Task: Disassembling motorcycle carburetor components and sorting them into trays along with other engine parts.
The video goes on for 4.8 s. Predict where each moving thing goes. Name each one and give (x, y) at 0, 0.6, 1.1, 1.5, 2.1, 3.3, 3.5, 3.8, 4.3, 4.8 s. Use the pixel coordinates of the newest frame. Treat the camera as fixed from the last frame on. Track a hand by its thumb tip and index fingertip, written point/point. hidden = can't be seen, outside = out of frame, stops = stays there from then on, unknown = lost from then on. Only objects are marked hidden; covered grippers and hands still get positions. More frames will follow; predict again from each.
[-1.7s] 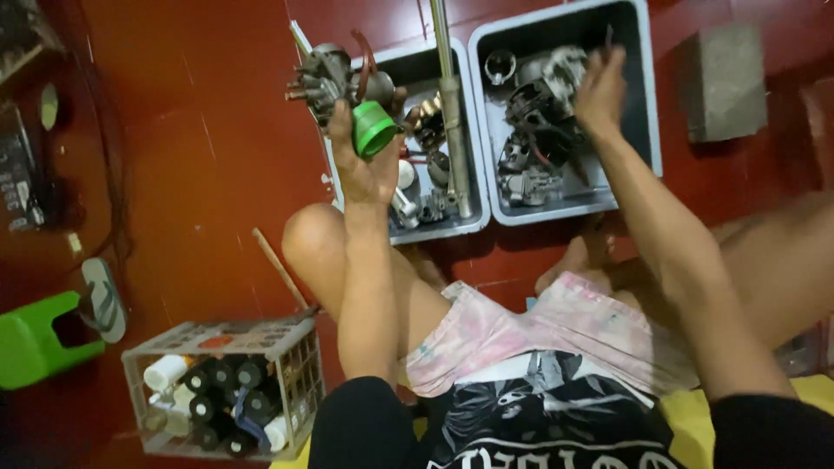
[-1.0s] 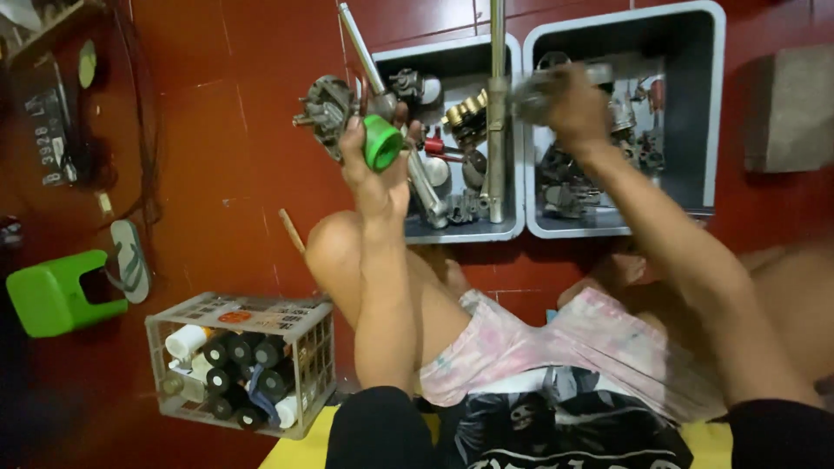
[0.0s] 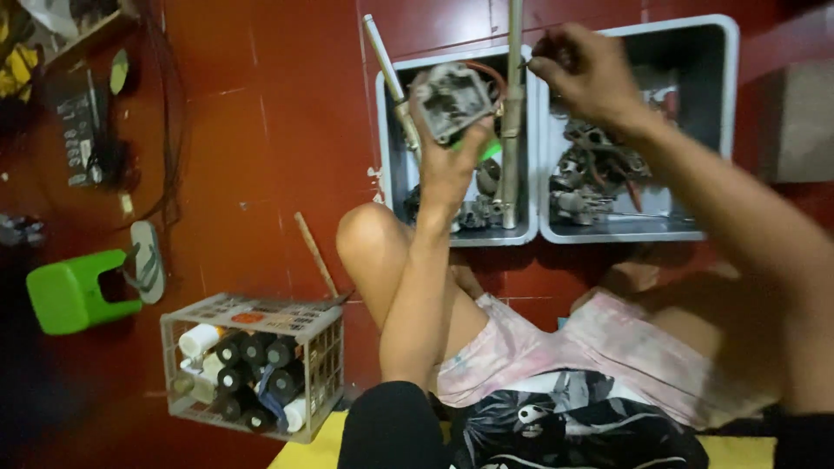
carburetor body with green cap: (455, 107) (551, 110) (550, 115) (545, 113) (552, 111) (554, 138) (541, 145) (535, 147) (540, 142) (533, 132)
small red and black screwdriver: (554, 51) (638, 124) (610, 136) (617, 94) (614, 94) (606, 117) (591, 132) (579, 136) (594, 126) (627, 131)
left hand: (485, 126)/(424, 83) (577, 145)/(519, 77) (586, 143)/(514, 80) (583, 148)/(509, 89) (581, 151)/(523, 90) (588, 169)/(522, 113) (575, 173)/(513, 121) (565, 173)/(504, 125) (571, 167)/(511, 120) (557, 163)/(507, 104)
right hand: (532, 70)/(534, 55) (599, 130)/(605, 115) (579, 133)/(583, 120) (584, 116)/(588, 106) (582, 116)/(596, 105) (590, 139)/(589, 127) (572, 147)/(581, 141) (562, 149)/(565, 137) (573, 142)/(573, 124) (626, 147)/(602, 113)

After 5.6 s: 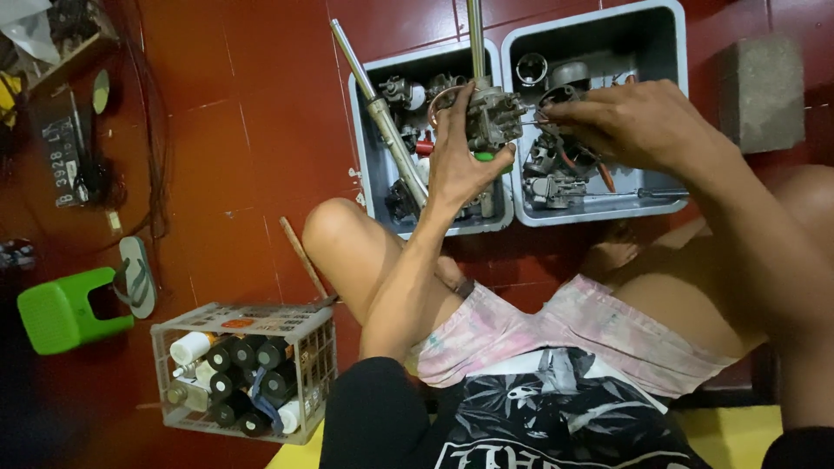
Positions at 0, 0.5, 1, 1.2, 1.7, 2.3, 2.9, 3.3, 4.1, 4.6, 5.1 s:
carburetor body with green cap: (493, 121) (489, 125) (493, 128) (490, 129) (491, 130) (490, 129) (492, 132) (490, 128) (495, 135) (489, 138) (490, 129)
small red and black screwdriver: (554, 124) (545, 126) (554, 133) (549, 134) (548, 137) (551, 135) (550, 139) (554, 136) (553, 142) (544, 141) (544, 136)
left hand: (512, 151)/(468, 85) (504, 156)/(467, 87) (509, 162)/(477, 90) (509, 159)/(472, 92) (508, 156)/(473, 94) (508, 158)/(471, 93) (511, 160)/(476, 96) (511, 156)/(474, 91) (512, 164)/(481, 100) stops
right hand: (573, 132)/(550, 107) (571, 131)/(552, 115) (567, 142)/(569, 121) (561, 142)/(557, 122) (557, 144)/(552, 134) (561, 151)/(553, 129) (559, 145)/(544, 134) (559, 158)/(560, 134) (558, 150)/(554, 136) (553, 152)/(536, 144) (555, 146)/(541, 139)

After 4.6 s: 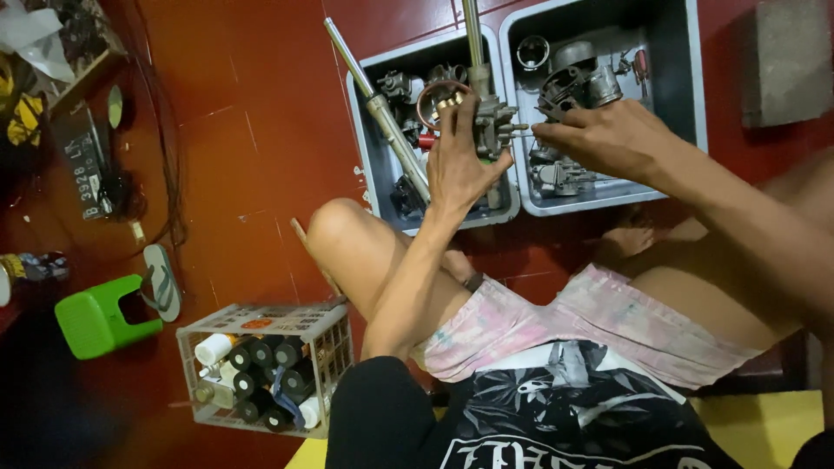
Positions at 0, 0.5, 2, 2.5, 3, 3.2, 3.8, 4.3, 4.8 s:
carburetor body with green cap: (490, 128) (490, 119) (519, 157) (511, 164) (511, 160) (512, 158) (514, 156) stops
small red and black screwdriver: (547, 128) (547, 122) (570, 133) hidden hidden hidden hidden hidden hidden
left hand: (508, 155)/(475, 94) (513, 150)/(477, 90) (513, 173)/(519, 117) (503, 176)/(518, 131) (504, 174)/(511, 126) (504, 173)/(512, 126) (508, 168)/(517, 123) stops
right hand: (558, 139)/(539, 131) (558, 132)/(544, 126) (601, 141)/(553, 129) (590, 154)/(539, 131) (591, 146)/(535, 132) (593, 138)/(537, 131) (577, 145)/(541, 124) (565, 148)/(546, 131) (561, 145)/(551, 131)

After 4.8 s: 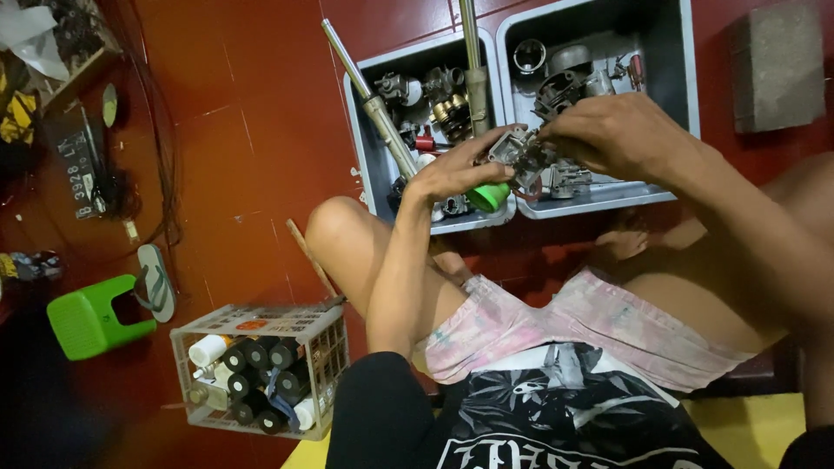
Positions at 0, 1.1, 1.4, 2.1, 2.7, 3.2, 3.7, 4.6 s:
carburetor body with green cap: (515, 159) (502, 179) (508, 173) (472, 116) (330, 126) (319, 120) (335, 113) (485, 86)
grey metal carburetor float bowl: (442, 82) (442, 82) (442, 82) (442, 82) (436, 84) (434, 88) (406, 102) (549, 59)
left hand: (509, 171)/(517, 126) (499, 192)/(512, 151) (504, 191)/(514, 148) (485, 131)/(453, 90) (325, 123)/(313, 125) (297, 128)/(315, 110) (318, 121)/(306, 112) (509, 116)/(459, 58)
right hand: (556, 147)/(546, 134) (539, 166)/(539, 168) (544, 164)/(541, 165) (559, 79)/(557, 68) (455, 89)/(445, 73) (451, 90)/(442, 72) (414, 101)/(409, 83) (581, 58)/(548, 26)

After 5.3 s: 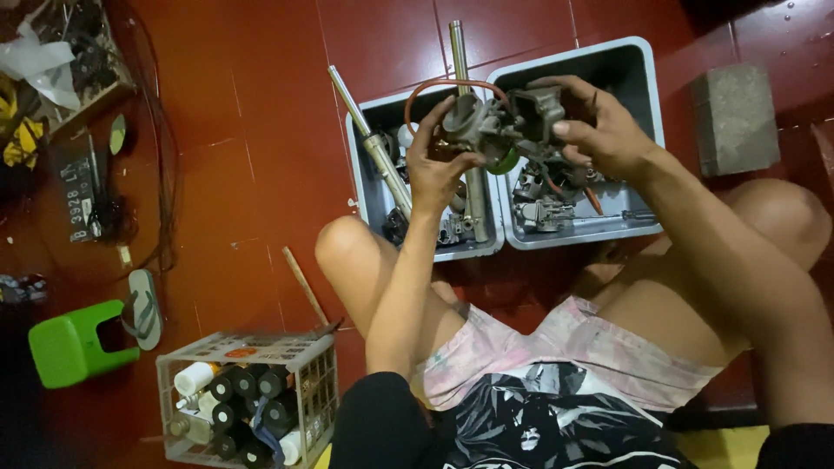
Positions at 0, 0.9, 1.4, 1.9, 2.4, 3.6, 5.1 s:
carburetor body with green cap: (480, 125) (482, 133) (485, 132) (483, 121) (481, 122) (483, 130) (396, 181)
grey metal carburetor float bowl: (537, 115) (523, 138) (529, 140) (562, 118) (538, 125) (529, 127) (374, 173)
left hand: (479, 157)/(449, 99) (500, 162)/(463, 106) (503, 161)/(463, 108) (476, 148)/(445, 96) (494, 156)/(450, 102) (504, 166)/(454, 111) (342, 187)/(383, 149)
right hand: (553, 130)/(534, 90) (543, 154)/(517, 155) (545, 161)/(529, 138) (571, 95)/(551, 87) (539, 114)/(549, 108) (523, 142)/(539, 109) unknown

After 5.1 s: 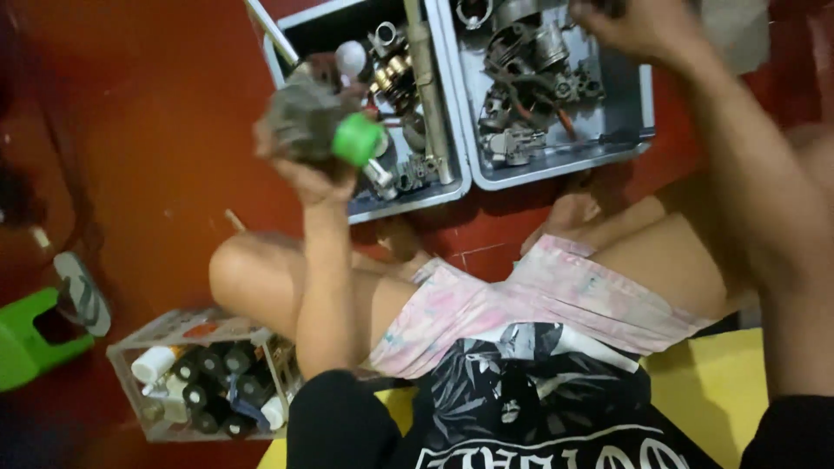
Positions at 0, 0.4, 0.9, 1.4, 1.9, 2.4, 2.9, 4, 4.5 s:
carburetor body with green cap: (332, 128) (314, 129) (340, 127) (251, 139) (314, 125) (274, 133) (279, 136) (295, 139) (334, 122)
grey metal carburetor float bowl: (300, 120) (282, 124) (310, 117) (214, 140) (282, 121) (241, 134) (246, 132) (264, 136) (306, 117)
silver motorcycle fork tube: (313, 81) (313, 81) (313, 81) (313, 81) (313, 81) (333, 102) (324, 90) (320, 91) (295, 73)
left hand: (261, 143)/(308, 85) (250, 136)/(293, 94) (277, 123)/(319, 89) (191, 163)/(221, 107) (248, 135)/(286, 101) (206, 155)/(245, 111) (213, 152)/(245, 121) (225, 149)/(252, 120) (265, 120)/(304, 100)

